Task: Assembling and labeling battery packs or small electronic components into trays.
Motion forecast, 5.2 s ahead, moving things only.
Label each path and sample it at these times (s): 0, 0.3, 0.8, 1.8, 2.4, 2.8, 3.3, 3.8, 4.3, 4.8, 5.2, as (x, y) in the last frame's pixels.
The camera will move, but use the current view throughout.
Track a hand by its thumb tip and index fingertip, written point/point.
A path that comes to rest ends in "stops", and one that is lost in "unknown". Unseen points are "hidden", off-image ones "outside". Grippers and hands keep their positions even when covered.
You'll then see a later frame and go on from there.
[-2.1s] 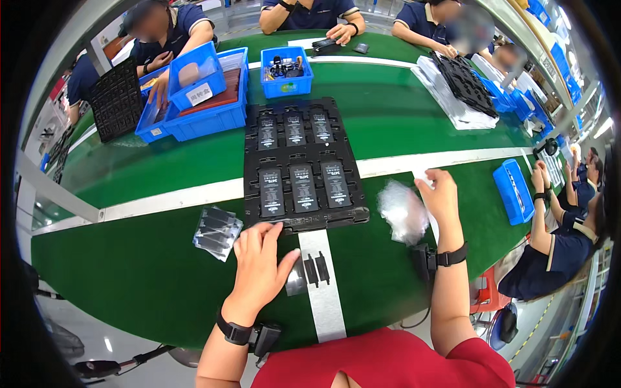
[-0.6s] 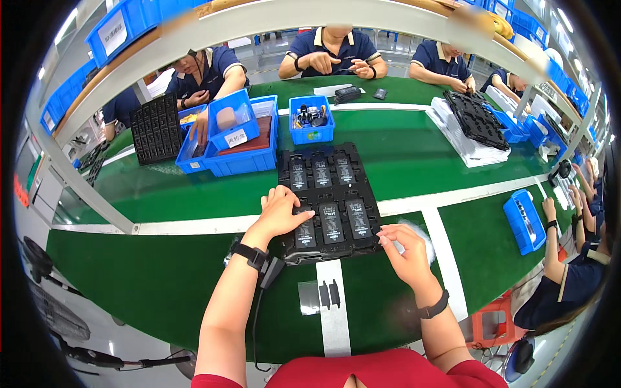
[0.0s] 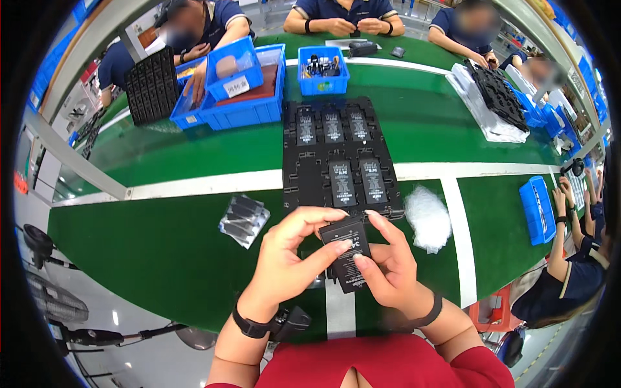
black phone battery: (347, 254) (349, 263) (354, 263) (352, 254) (352, 256) (354, 261) (350, 264) (351, 259) (347, 271) (358, 255) (360, 265)
left hand: (342, 245)/(338, 212) (344, 257)/(343, 228) (349, 257)/(349, 226) (320, 224)/(352, 226) (323, 226)/(358, 223) (324, 231)/(357, 221) (321, 238)/(362, 227) (326, 261)/(334, 197) (335, 270)/(323, 264) (324, 251)/(333, 245) (326, 264)/(334, 241)
right hand: (354, 262)/(365, 213) (359, 264)/(363, 224) (360, 269)/(365, 225) (351, 261)/(366, 219) (352, 263)/(366, 221) (359, 266)/(370, 216) (351, 272)/(356, 226) (354, 267)/(353, 240) (375, 272)/(341, 280) (368, 276)/(378, 242) (370, 280)/(385, 255)

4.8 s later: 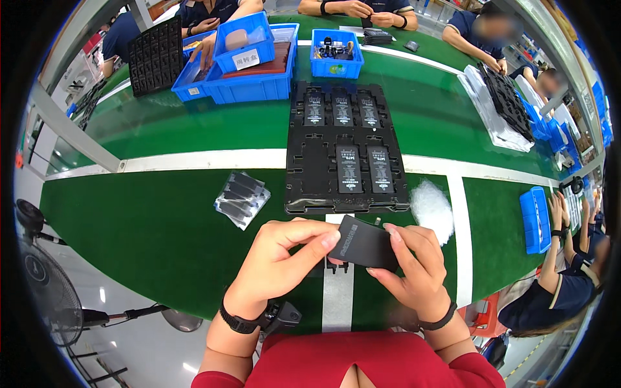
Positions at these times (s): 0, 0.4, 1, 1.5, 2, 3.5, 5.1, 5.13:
black phone battery: (367, 244) (368, 255) (363, 252) (366, 247) (361, 253) (371, 257) (372, 270) (371, 270)
left hand: (333, 237)/(342, 232) (333, 251)/(344, 227) (329, 249)/(340, 224) (333, 243)/(342, 222) (333, 238)/(333, 236) (344, 251)/(348, 237) (320, 284)/(333, 249) (321, 284)/(334, 249)
right hand: (373, 268)/(390, 232) (375, 271)/(396, 247) (372, 264)/(388, 243) (375, 260)/(387, 237) (367, 265)/(377, 243) (380, 276)/(384, 240) (387, 282)/(380, 264) (387, 282)/(380, 264)

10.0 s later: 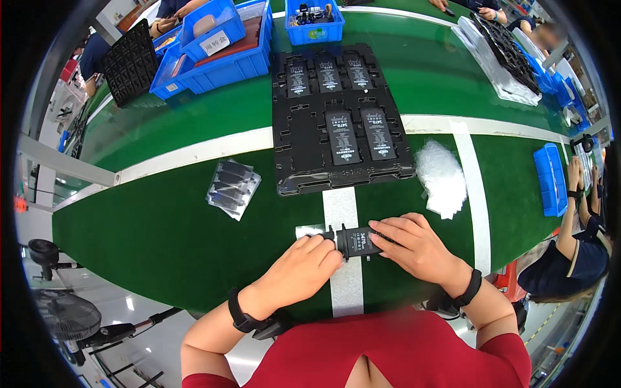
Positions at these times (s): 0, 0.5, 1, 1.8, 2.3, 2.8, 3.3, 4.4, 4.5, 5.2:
black phone battery: (374, 241) (383, 237) (385, 227) (384, 182) (381, 182) (384, 179) (370, 184) (389, 211) (390, 211) (387, 215)
clear backing film with black stickers: (316, 237) (315, 229) (321, 250) stops
black adhesive strip: (344, 242) (356, 238) (369, 177) (379, 109) (382, 103) (393, 100) (388, 120) hidden hidden hidden
left hand: (333, 270)/(332, 260) (326, 244)/(322, 244) (337, 158)/(373, 182) (408, 148)/(396, 127) (362, 176)/(348, 151) (385, 176)/(381, 140) (406, 207)/(401, 163) (391, 245)/(381, 220) (389, 249)/(380, 221) (383, 252)/(378, 230)
right hand: (387, 254)/(378, 236) (397, 252)/(389, 230) (424, 222)/(361, 217) (427, 193)/(362, 167) (387, 215)/(372, 199) (386, 219)/(387, 209) (461, 208)/(477, 176) (428, 239)/(437, 241) (424, 241)/(438, 245) (429, 258)/(435, 259)

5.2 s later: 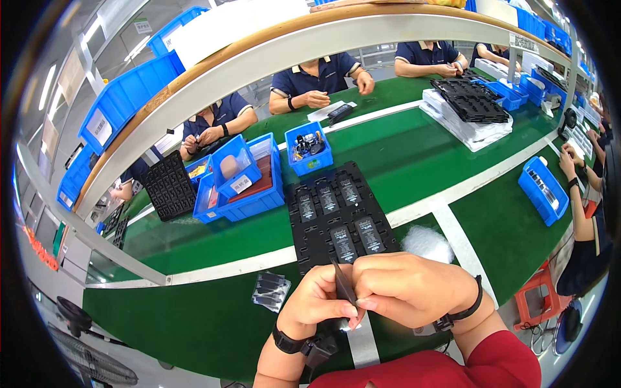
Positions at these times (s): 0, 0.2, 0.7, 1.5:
black phone battery: (346, 288) (346, 289) (339, 283) (355, 310)
left hand: (354, 309)/(353, 298) (352, 309)/(351, 300) (363, 297)/(351, 290) (371, 337)/(360, 321)
right hand: (364, 304)/(372, 305) (363, 304)/(370, 304) (374, 292)/(385, 287) (371, 279)/(377, 279)

